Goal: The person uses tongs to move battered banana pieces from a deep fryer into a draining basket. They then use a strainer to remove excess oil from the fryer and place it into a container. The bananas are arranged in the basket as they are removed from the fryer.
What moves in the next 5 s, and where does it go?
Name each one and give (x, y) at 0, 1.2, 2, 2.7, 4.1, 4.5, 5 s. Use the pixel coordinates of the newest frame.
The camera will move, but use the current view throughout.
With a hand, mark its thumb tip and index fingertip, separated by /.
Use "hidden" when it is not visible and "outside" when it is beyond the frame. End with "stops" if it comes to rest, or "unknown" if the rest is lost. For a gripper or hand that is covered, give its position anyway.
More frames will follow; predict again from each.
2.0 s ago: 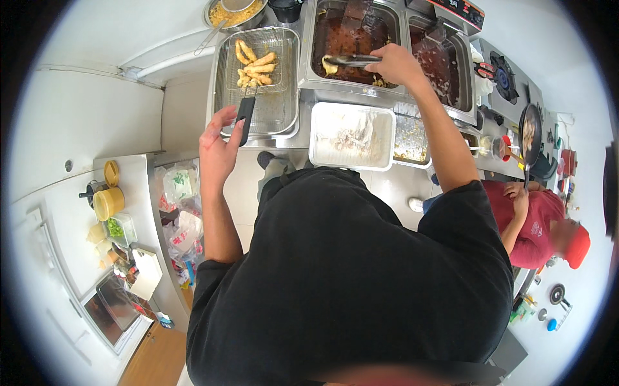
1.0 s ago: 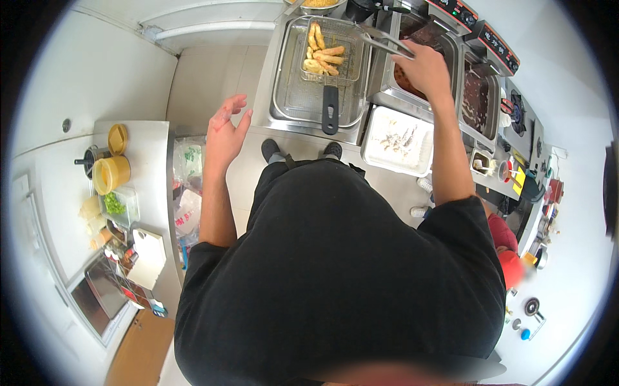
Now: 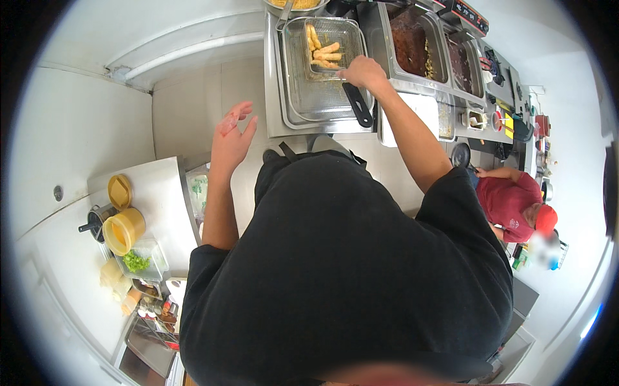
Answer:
round mesh strainer with long handle: (293, 3) (424, 17) (423, 52) (419, 62) (396, 43) (411, 43) (424, 33)
scoop of fried batter crumbs: (429, 64) (429, 64) (429, 64) (411, 71) (386, 41) (401, 38) hidden
left hand: (255, 120)/(249, 104) (256, 128)/(252, 112) (317, 131)/(309, 119) (305, 128)/(291, 115) (304, 133)/(290, 122) (313, 140)/(299, 128) (332, 127)/(319, 114)
right hand: (336, 73)/(357, 74) (461, 71)/(457, 67) (457, 53)/(461, 55) (464, 70)/(468, 78) (440, 63)/(435, 57) (457, 69)/(453, 72) (501, 59)/(499, 66)

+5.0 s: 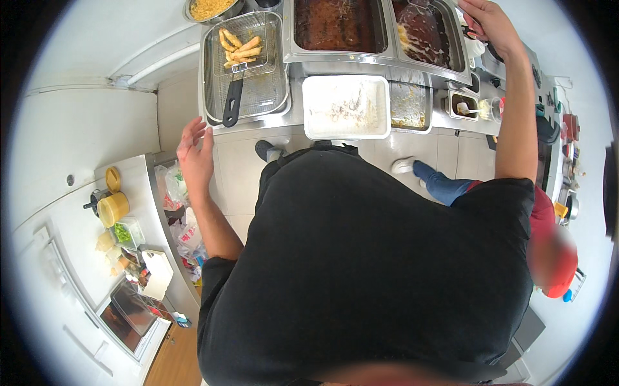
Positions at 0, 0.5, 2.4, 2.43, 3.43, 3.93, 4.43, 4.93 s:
round mesh strainer with long handle: outside outside (324, 33) (324, 33) (341, 14) (321, 13) (334, 2) outside
scoop of fried batter crumbs: hidden hidden (312, 33) (313, 32) (336, 9) (313, 7) hidden hidden
left hand: (209, 129)/(199, 118) (235, 110)/(228, 96) (181, 120)/(176, 108) (181, 120)/(176, 108) (172, 110)/(170, 98) (175, 110)/(173, 98) (173, 106)/(171, 93) (173, 111)/(173, 98)
right hand: (459, 3)/(459, 14) (425, 23)/(419, 22) (407, 40)/(411, 47) (408, 42)/(410, 49) (387, 55)/(389, 57) (373, 57)/(370, 60) (439, 17)/(436, 29) (429, 41)/(428, 45)

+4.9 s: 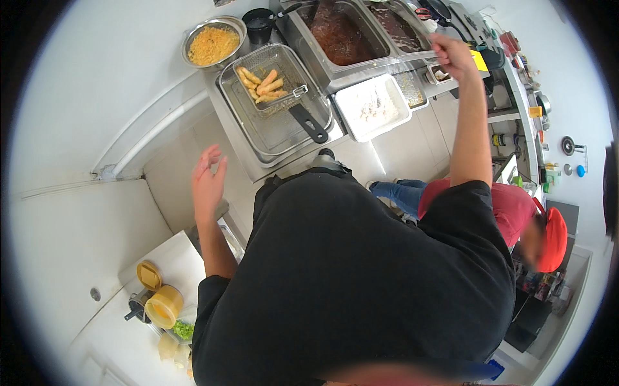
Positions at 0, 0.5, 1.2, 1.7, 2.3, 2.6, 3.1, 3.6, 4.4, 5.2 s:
round mesh strainer with long handle: (353, 12) (364, 1) outside outside (214, 25) (223, 26) (223, 25) (225, 39) (227, 35) (214, 39)
left hand: (224, 160)/(217, 147) (220, 166)/(212, 154) (217, 176)/(209, 164) (219, 184)/(210, 173) (227, 203)/(216, 193) (223, 198)/(213, 188) (223, 197)/(212, 188) (220, 192)/(210, 183) (219, 193)/(209, 184) (228, 199)/(217, 189)
right hand: (430, 37)/(430, 40) (415, 40)/(415, 44) (426, 25)/(428, 30) (389, 35)/(386, 39) (256, 26)/(259, 23) (241, 38)/(246, 37) (247, 22)/(249, 24) (245, 29)/(245, 32) (272, 21)/(272, 21) (267, 31)/(265, 37)

